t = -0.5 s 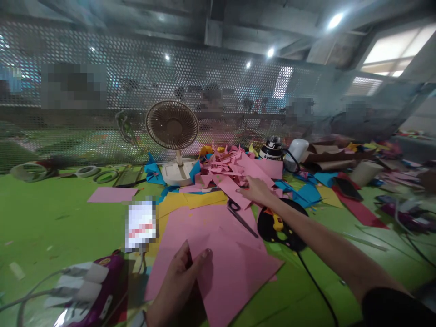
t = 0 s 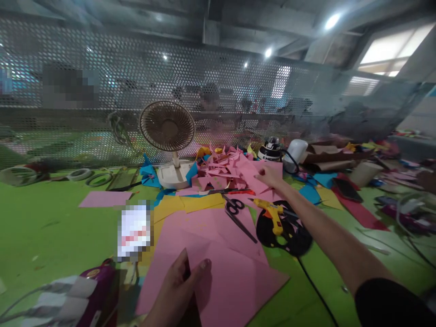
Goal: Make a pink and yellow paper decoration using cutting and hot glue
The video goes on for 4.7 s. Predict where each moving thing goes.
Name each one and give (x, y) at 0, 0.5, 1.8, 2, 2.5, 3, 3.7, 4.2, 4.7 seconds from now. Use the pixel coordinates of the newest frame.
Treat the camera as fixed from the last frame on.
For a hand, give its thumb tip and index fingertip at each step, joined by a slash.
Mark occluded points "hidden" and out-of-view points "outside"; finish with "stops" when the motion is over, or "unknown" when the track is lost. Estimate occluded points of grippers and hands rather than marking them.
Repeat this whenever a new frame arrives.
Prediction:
triangular pink paper sheet: (235, 282) (237, 276) (239, 289) (238, 288) (237, 296) (224, 276) (242, 167) (240, 177) (240, 177)
rectangular pink paper strip: (254, 178) (261, 180) (262, 185) (272, 173) (280, 195) stops
left hand: (207, 262)/(208, 258) (210, 260)/(213, 250) (212, 267)/(213, 261) (213, 266)/(215, 258) (211, 266)/(212, 261) (194, 256)/(189, 238) (188, 257)/(187, 236) (202, 270)/(207, 261) unknown
right hand: (255, 173)/(256, 169) (260, 166)/(259, 162) (256, 175)/(255, 170) (272, 170)/(272, 169) (273, 173)/(273, 169) (238, 250)/(243, 251) (246, 168)/(246, 165) (236, 283)/(227, 274) (241, 276)/(230, 274)

